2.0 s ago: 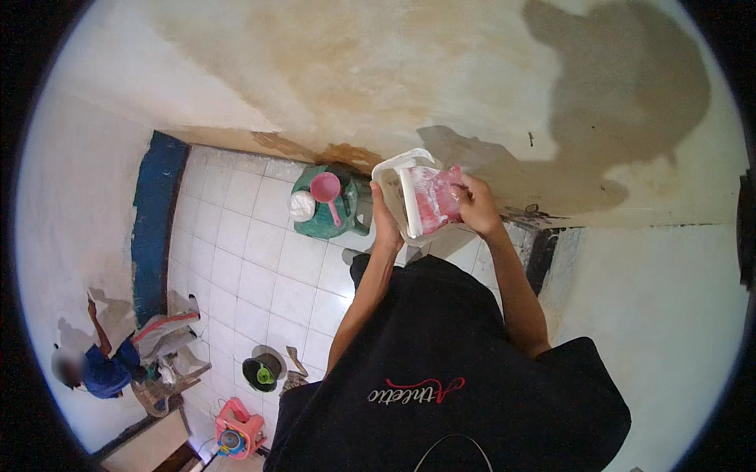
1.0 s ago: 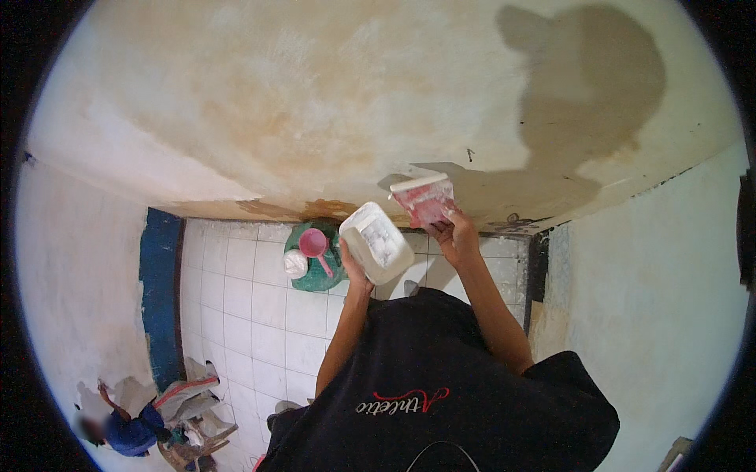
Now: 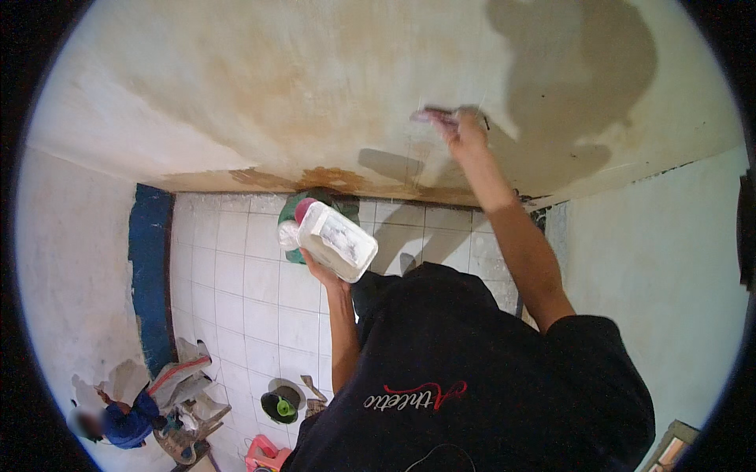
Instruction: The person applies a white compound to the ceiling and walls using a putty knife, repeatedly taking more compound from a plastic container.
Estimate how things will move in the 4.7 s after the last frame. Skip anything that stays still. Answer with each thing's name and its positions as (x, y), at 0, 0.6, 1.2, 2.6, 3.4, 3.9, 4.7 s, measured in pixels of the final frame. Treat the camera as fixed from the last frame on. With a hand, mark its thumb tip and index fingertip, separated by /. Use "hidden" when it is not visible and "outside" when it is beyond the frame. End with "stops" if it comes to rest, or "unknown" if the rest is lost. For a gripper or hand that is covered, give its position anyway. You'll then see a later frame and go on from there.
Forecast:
white plastic container: (338, 241) (341, 243) hidden (343, 254) (344, 256) stops
red putty knife: (437, 117) (443, 148) (487, 108) (511, 68) (537, 92) (510, 132) (545, 113)
right hand: (454, 114)/(443, 111) (464, 144)/(446, 138) (514, 118)/(489, 111) (524, 82)/(506, 69) (554, 99)/(546, 96) (523, 133)/(512, 129) (563, 121)/(555, 110)

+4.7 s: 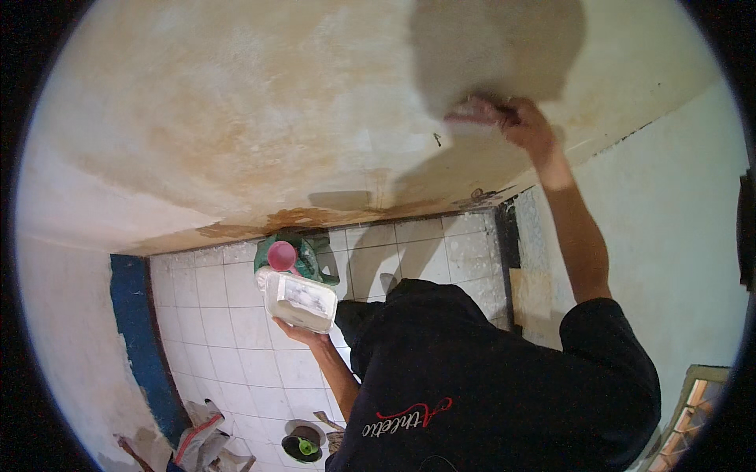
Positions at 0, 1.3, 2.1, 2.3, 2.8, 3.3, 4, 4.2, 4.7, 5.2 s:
red putty knife: (476, 112) (408, 173) (378, 168) (381, 119) (394, 140) (420, 81) (471, 145) (518, 102) (482, 158) (587, 76)
right hand: (498, 116)/(487, 105) (422, 165)/(410, 164) (390, 158)/(376, 158) (394, 117)/(383, 119) (423, 140)/(407, 131) (434, 77)/(418, 78) (487, 142)/(473, 141) (542, 99)/(522, 92) (495, 151)/(483, 147) (603, 97)/(577, 86)

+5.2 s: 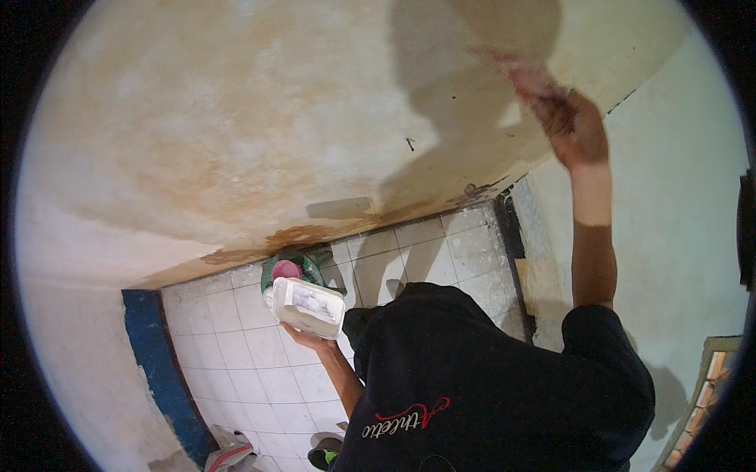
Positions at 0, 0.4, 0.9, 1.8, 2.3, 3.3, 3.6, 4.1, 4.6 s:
red putty knife: (522, 73) (420, 119) (490, 116) (421, 131) (467, 67) (449, 158) (483, 104) (392, 184) (350, 85)
right hand: (539, 89)/(515, 84) (429, 119)/(423, 115) (516, 115)/(493, 111) (433, 122)/(418, 129) (502, 73)/(466, 70) (460, 153)/(449, 154) (501, 99)/(483, 96) (391, 186)/(385, 185) (377, 84)/(355, 85)

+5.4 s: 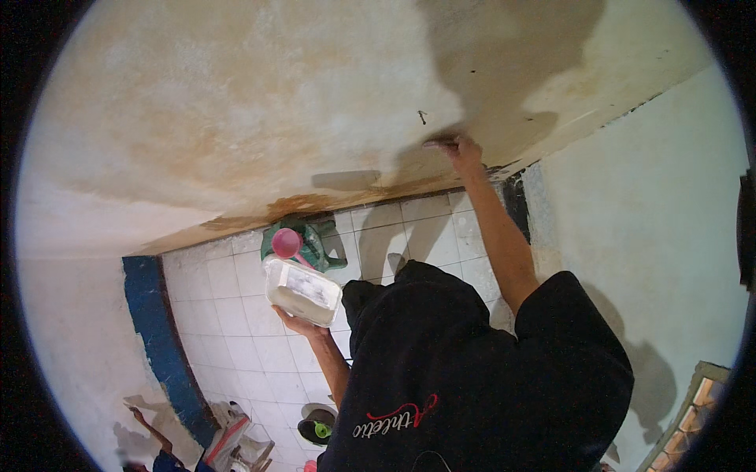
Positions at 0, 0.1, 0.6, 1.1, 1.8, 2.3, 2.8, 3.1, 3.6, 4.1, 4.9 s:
red putty knife: (441, 144) (439, 135) (446, 152) (460, 174) (455, 149) (447, 157) (501, 137) (522, 129) (447, 163) (436, 157) (517, 88)
left hand: (275, 307)/(283, 284) (276, 313)/(283, 291) (275, 305)/(284, 284) (275, 305)/(285, 284) (275, 305)/(285, 286) (275, 303)/(285, 283) (274, 304)/(285, 284) (273, 304)/(285, 284) (274, 300)/(286, 280) (272, 308)/(285, 289) (271, 290)/(282, 268)
right hand: (452, 142)/(446, 142) (455, 132)/(447, 132) (452, 152)/(448, 147) (473, 175)/(469, 172) (459, 149)/(454, 147) (460, 151)/(458, 149) (510, 146)/(513, 138) (515, 142)/(519, 134) (452, 170)/(454, 162) (439, 166)/(437, 162) (521, 107)/(521, 99)

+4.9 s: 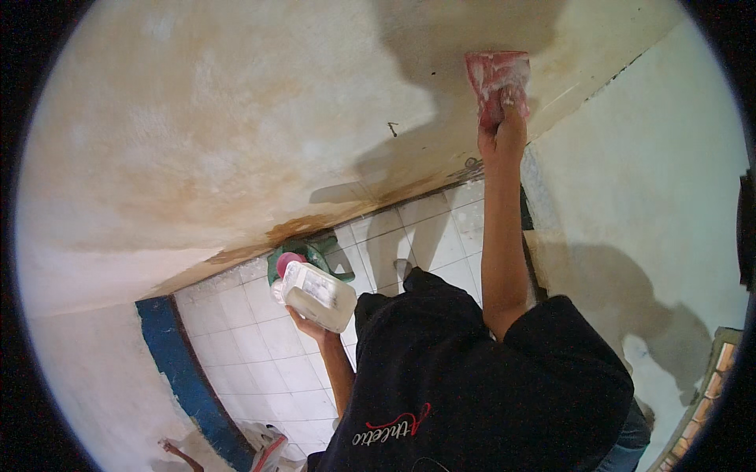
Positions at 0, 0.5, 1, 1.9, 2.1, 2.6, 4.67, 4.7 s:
white plastic container: (319, 296) (323, 298) (327, 269) (327, 273) (325, 275) (334, 266) (306, 311) (305, 311)
red putty knife: (499, 80) (454, 228) (372, 251) (332, 265) (334, 264) (358, 262) (351, 148) (352, 146)
left hand: (288, 307)/(298, 285) (290, 306)/(303, 283) (284, 278)/(304, 251) (290, 272)/(311, 257) (286, 276)/(309, 259) (297, 265)/(320, 244) (276, 324)/(286, 305) (276, 323)/(286, 303)
right hand: (505, 97)/(504, 90) (464, 231)/(463, 228) (388, 241)/(386, 224) (331, 257)/(328, 248) (332, 257)/(330, 251) (369, 262)/(367, 247) (363, 147)/(356, 143) (364, 144)/(357, 140)

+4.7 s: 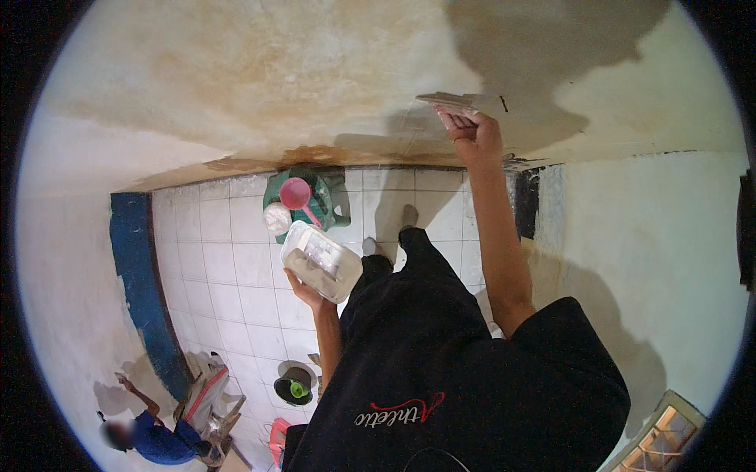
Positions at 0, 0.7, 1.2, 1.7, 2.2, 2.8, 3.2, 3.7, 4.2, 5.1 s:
white plastic container: (321, 262) (317, 269) (321, 252) (311, 274) (321, 256) (310, 270) (312, 270) (318, 262) (311, 278) (309, 282)
red putty knife: (449, 107) (423, 133) (454, 95) (465, 139) (536, 138) (426, 114) (447, 127) (482, 82) (420, 126) (434, 143)
left hand: (285, 269)/(300, 247) (284, 278)/(297, 255) (284, 260)/(300, 237) (279, 280)/(293, 259) (286, 263)/(302, 240) (279, 279)/(292, 258) (281, 279)/(293, 258) (284, 271)/(298, 249) (279, 285)/(291, 263) (279, 291)/(290, 269)
right hand: (465, 113)/(456, 104) (431, 139)/(423, 135) (477, 108)/(466, 95) (470, 145)/(465, 138) (549, 149)/(540, 140) (422, 132)/(426, 121) (458, 123)/(450, 122) (503, 98)/(491, 84) (427, 126)/(418, 122) (449, 148)/(444, 141)

